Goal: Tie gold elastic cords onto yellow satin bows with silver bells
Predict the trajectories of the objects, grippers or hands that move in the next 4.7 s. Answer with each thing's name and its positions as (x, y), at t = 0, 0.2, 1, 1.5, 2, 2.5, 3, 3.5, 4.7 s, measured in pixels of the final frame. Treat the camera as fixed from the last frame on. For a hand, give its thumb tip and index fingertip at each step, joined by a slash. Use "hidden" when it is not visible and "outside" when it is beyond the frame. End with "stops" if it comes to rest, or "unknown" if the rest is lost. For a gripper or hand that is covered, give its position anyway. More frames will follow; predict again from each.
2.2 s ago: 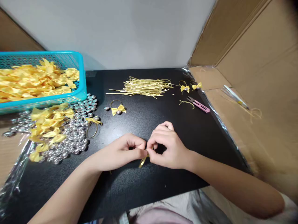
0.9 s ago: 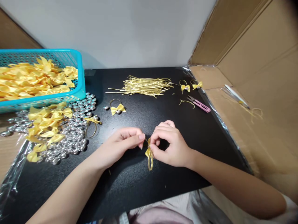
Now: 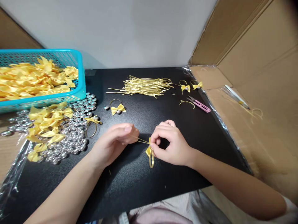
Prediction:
yellow satin bow with silver bell and gold cord: (149, 149) (149, 149) (149, 149) (149, 148) (150, 148) (151, 144) (152, 138) (152, 138) (149, 143)
left hand: (135, 126)/(119, 142) (130, 124)/(116, 143) (145, 132)/(131, 147) (147, 134)/(136, 149) (151, 137)/(145, 150) (150, 133)/(141, 149) (153, 141)/(151, 137) (149, 140)/(149, 137) (147, 134)/(148, 138)
right hand: (152, 143)/(155, 148) (152, 141)/(155, 147) (152, 143)/(154, 147) (154, 142)/(156, 147) (155, 143)/(157, 147) (156, 139)/(158, 143) (155, 136)/(157, 140) (154, 134)/(155, 138) (154, 138)/(154, 137)

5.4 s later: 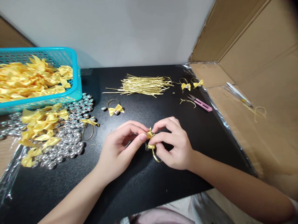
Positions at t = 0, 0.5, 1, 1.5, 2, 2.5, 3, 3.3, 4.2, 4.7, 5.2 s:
yellow satin bow with silver bell and gold cord: (151, 139) (152, 135) (150, 139) (151, 144) (151, 137) (146, 134) (154, 142) (152, 140) (150, 137) (147, 134) (148, 133)
pink thread snips: (201, 103) (201, 103) (201, 103) (201, 103) (201, 103) (201, 103) (201, 103) (201, 103) (201, 103) (196, 100) (195, 95)
left hand: (146, 134)/(148, 140) (146, 133)/(147, 141) (146, 130)/(146, 139) (146, 133)/(147, 138) (144, 128)/(144, 133) (141, 124)/(138, 130) (159, 151)/(155, 131) (158, 141)/(155, 136) (156, 137)/(156, 128) (145, 132)/(148, 115) (148, 130)/(147, 115)
right hand: (158, 141)/(152, 147) (155, 138)/(156, 139) (155, 139)/(155, 138) (159, 143)/(146, 141) (165, 130)/(156, 126) (147, 141)/(150, 133) (151, 136)/(155, 131) (156, 133)/(160, 126) (166, 115)/(167, 114) (194, 102)/(192, 102) (199, 96)/(196, 97)

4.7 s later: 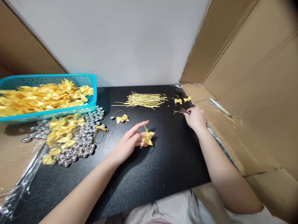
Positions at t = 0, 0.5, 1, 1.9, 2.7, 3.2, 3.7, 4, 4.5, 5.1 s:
pink thread snips: (187, 111) (185, 107) (193, 107) (162, 136) (171, 117) (173, 119) stops
gold thread scrap: (179, 112) (179, 110) (165, 120) (165, 120) (165, 120) (165, 120) hidden hidden hidden hidden
left hand: (146, 135)/(148, 123) (148, 133)/(148, 123) (149, 136)/(146, 121) (152, 140)/(149, 122) (152, 141)/(146, 121) (155, 142)/(149, 137) (150, 137)/(149, 136) (147, 136)/(146, 135) (148, 138)/(144, 135) (149, 140)/(145, 135)
right hand: (185, 113)/(185, 113) (189, 108)/(187, 109) (189, 109)/(192, 115) (161, 134)/(164, 140) (171, 118)/(172, 120) (165, 117)/(161, 117) (153, 132)/(157, 132) (168, 112)/(167, 116) (152, 135)/(152, 136) (151, 140)/(150, 139)

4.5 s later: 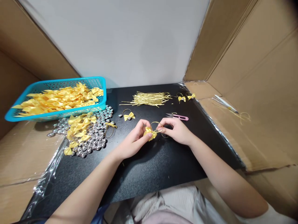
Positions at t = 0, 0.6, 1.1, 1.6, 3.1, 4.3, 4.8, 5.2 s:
yellow satin bow with silver bell and gold cord: (151, 133) (150, 133) (148, 133) (153, 138) (154, 132) (154, 131) (150, 127) (144, 123)
left hand: (153, 132)/(150, 130) (153, 134)/(150, 130) (151, 134)/(147, 133) (155, 139)/(153, 137) (155, 133)/(154, 131) (153, 134)/(150, 129) (151, 125)/(149, 121) (144, 122)/(141, 120)
right hand: (156, 130)/(157, 132) (156, 135)/(154, 133) (156, 138)/(156, 140) (156, 137)/(158, 140) (158, 134)/(158, 135) (158, 140)/(163, 140) (153, 132)/(154, 133) (165, 124)/(167, 129)

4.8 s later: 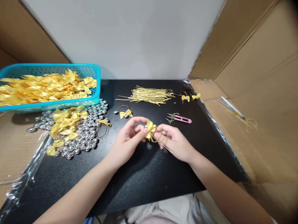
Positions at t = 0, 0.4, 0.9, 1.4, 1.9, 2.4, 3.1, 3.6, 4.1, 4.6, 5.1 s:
yellow satin bow with silver bell and gold cord: (150, 130) (143, 125) (146, 127) (154, 133) (151, 132) (153, 134) (148, 131) (149, 131) (152, 132) stops
left hand: (150, 129)/(148, 123) (143, 124)/(139, 121) (145, 127)/(141, 127) (151, 135)/(160, 132) (149, 130)/(154, 127) (151, 134)/(157, 126) (149, 131)/(150, 124) (150, 132)/(145, 133) (150, 133)/(145, 135) (150, 133)/(150, 137) (151, 134)/(158, 126)
right hand: (153, 137)/(154, 137) (167, 129)/(169, 134) (172, 121)/(172, 126) (171, 127)/(165, 120) (167, 127)/(170, 119) (155, 137)/(155, 137) (165, 129)/(167, 137) (167, 135)/(167, 139) (156, 134)/(156, 139) (157, 135)/(158, 140) (155, 140)/(156, 140)

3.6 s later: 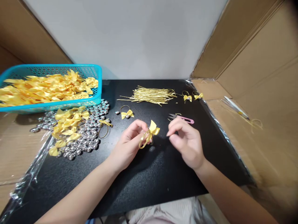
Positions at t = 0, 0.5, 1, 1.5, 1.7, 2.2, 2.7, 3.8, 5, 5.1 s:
yellow satin bow with silver bell and gold cord: (151, 132) (153, 133) (154, 134) (154, 135) (154, 135) (154, 134) (155, 137) (156, 138) (157, 140) (156, 140)
left hand: (152, 133)/(146, 134) (152, 134)/(146, 136) (151, 134)/(151, 138) (153, 135)/(159, 127) (154, 136)/(155, 134) (151, 135)/(158, 130) (152, 134)/(158, 129) (153, 141)/(160, 138) (155, 146)/(158, 141) (154, 145)/(155, 140)
right hand: (169, 136)/(169, 140) (157, 135)/(157, 141) (159, 136)/(160, 141) (157, 141)/(158, 141) (155, 139)/(157, 140) (157, 136)/(157, 141) (168, 133)/(162, 132) (162, 137)/(163, 145) (157, 143)/(161, 145) (157, 143)/(161, 146)

